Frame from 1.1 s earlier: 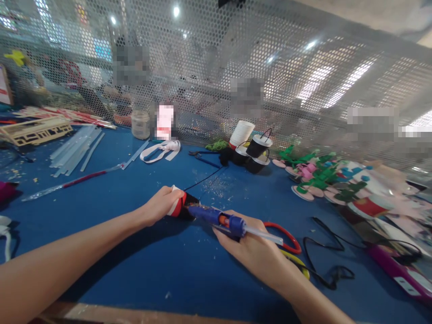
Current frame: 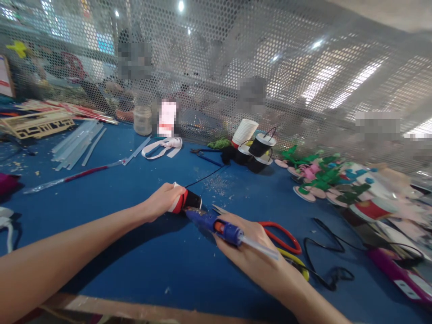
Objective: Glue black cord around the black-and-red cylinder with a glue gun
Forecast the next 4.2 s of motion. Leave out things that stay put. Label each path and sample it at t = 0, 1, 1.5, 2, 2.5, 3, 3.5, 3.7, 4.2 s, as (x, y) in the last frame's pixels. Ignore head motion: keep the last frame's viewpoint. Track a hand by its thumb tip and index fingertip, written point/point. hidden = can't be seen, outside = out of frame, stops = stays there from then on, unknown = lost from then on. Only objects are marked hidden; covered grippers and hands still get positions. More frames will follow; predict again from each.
blue hot glue gun: (218, 227) (231, 214) (232, 208) (227, 217) (221, 223) (226, 210) (228, 205) (229, 207) (224, 219)
left hand: (185, 190)/(186, 202) (189, 195)/(181, 209) (189, 195)/(176, 207) (188, 193)/(179, 207) (188, 193)/(183, 206) (187, 193)/(177, 205) (187, 193)/(177, 206) (188, 194)/(178, 206) (188, 194)/(183, 208)
right hand: (221, 230)/(217, 232) (225, 219)/(231, 230) (226, 217)/(231, 227) (224, 225)/(226, 233) (223, 230)/(219, 234) (223, 217)/(227, 226) (222, 214)/(229, 224) (222, 215)/(230, 225) (224, 226)/(228, 236)

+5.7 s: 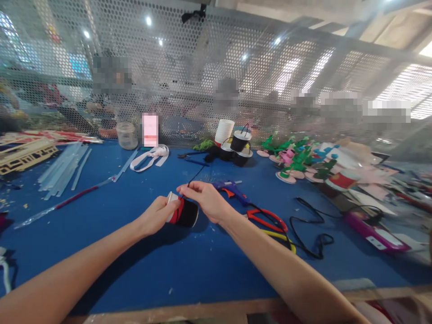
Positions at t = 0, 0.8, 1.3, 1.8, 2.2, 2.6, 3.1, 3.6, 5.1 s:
black-and-red paper cup cylinder: (182, 212) (188, 219) (189, 217) (187, 220) (185, 210) (180, 212) (182, 218) (179, 216) (184, 218)
black cord: (196, 176) (199, 182) (203, 180) (202, 181) (201, 179) (198, 178) (194, 168) (183, 158) (182, 178)
left hand: (181, 200)/(172, 215) (185, 202)/(176, 220) (184, 205)/(172, 221) (183, 208)/(169, 223) (181, 203)/(175, 220) (187, 204)/(184, 212) (189, 208)/(178, 218) (187, 205)/(180, 217) (185, 204)/(176, 219)
right hand: (181, 187)/(183, 194) (190, 189)/(193, 197) (186, 194)/(194, 203) (184, 198)/(192, 206) (190, 194)/(180, 200) (180, 215)/(176, 196) (197, 132)/(197, 139) (168, 113)/(169, 119) (169, 181)/(161, 191)

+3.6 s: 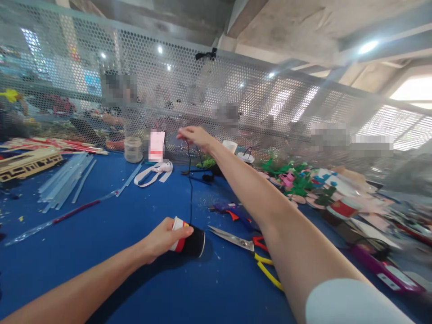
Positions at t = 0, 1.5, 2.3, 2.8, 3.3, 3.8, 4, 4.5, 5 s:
black-and-red paper cup cylinder: (188, 239) (192, 242) (186, 229) stops
blue hot glue gun: (234, 212) (234, 212) (236, 196) (224, 227) (221, 240) (220, 247) (219, 247) (223, 238) (224, 244)
black cord: (190, 176) (191, 198) (194, 194) stops
left hand: (196, 228)/(187, 241) (195, 227)/(184, 243) (187, 213)/(184, 234) (185, 211)/(180, 230) (184, 212)/(185, 231) (185, 212)/(180, 231) stops
right hand: (180, 133)/(180, 138) (180, 202)/(170, 210) (239, 211)/(238, 202) (220, 238)/(223, 247) (218, 246)/(221, 250) (221, 250)/(220, 255) (220, 251)/(220, 256) (220, 247)/(223, 252) (220, 247)/(225, 253)

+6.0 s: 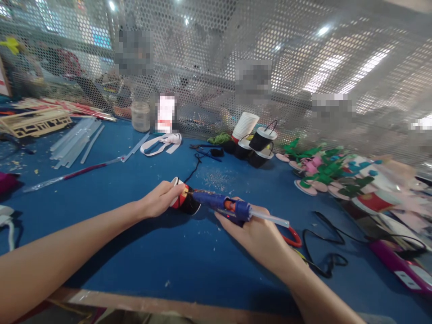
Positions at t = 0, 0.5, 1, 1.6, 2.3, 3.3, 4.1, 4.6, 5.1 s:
black-and-red paper cup cylinder: (185, 199) (186, 199) (187, 199) (186, 199) (185, 198) (189, 202) (191, 210) (197, 216) (200, 216)
blue hot glue gun: (226, 205) (229, 207) (228, 198) (231, 202) (227, 209) hidden (249, 183) stops
black cord: (196, 166) (196, 166) (196, 166) (196, 166) (196, 166) (196, 166) (210, 182) (208, 180) (206, 177)
left hand: (186, 185)/(173, 201) (186, 186)/(171, 201) (188, 188)/(171, 203) (188, 187)/(171, 203) (187, 185)/(171, 200) (190, 198)/(172, 212) (194, 190)/(187, 207) (197, 199)/(181, 215) (197, 202)/(179, 217)
right hand: (222, 212)/(221, 218) (222, 212)/(221, 217) (224, 207)/(223, 215) (226, 210)/(221, 214) (222, 218)/(223, 221) (208, 173)/(205, 187) (212, 171)/(212, 181) (208, 174)/(208, 185) (201, 180)/(203, 192)

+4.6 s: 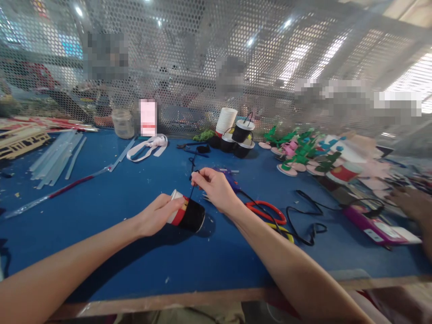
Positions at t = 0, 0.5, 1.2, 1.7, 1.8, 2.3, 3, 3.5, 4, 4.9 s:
black-and-red paper cup cylinder: (188, 213) (189, 213) (187, 213) (174, 194) (174, 194) (171, 199) (173, 197) stops
blue hot glue gun: (228, 178) (228, 178) (228, 178) (228, 178) (228, 178) (228, 178) (219, 166) (206, 189) (201, 202) (197, 213)
black cord: (193, 178) (192, 176) (190, 171) (188, 167) stops
left hand: (185, 197)/(173, 215) (185, 201)/(170, 217) (183, 203)/(165, 220) (169, 178)/(172, 193) (170, 177)/(174, 191) (177, 184)/(174, 194) (172, 187)/(163, 200) (167, 184)/(166, 195) (169, 184)/(171, 195) (169, 185)/(171, 194)
right hand: (193, 173)/(195, 183) (187, 179)/(191, 190) (180, 189)/(190, 199) (181, 187)/(178, 184) (179, 194)/(179, 184) (178, 214)/(178, 190) (222, 177)/(223, 170) (203, 203)/(206, 211) (203, 209)/(205, 214) (205, 219)/(203, 223)

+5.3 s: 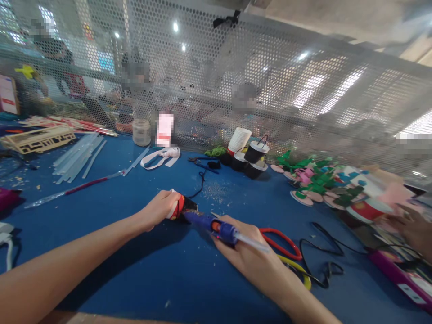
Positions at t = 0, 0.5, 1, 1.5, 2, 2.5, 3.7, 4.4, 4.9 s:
blue hot glue gun: (214, 227) (220, 221) (226, 211) (226, 209) (226, 210) (219, 223) (222, 217) (220, 201) (237, 183)
right hand: (217, 233)/(217, 238) (220, 225)/(218, 233) (219, 224)/(229, 239) (219, 220)/(224, 231) (218, 221)/(224, 231) (219, 230)/(218, 236) (220, 224)/(221, 231) (214, 212)/(217, 220) (234, 186)/(236, 195)

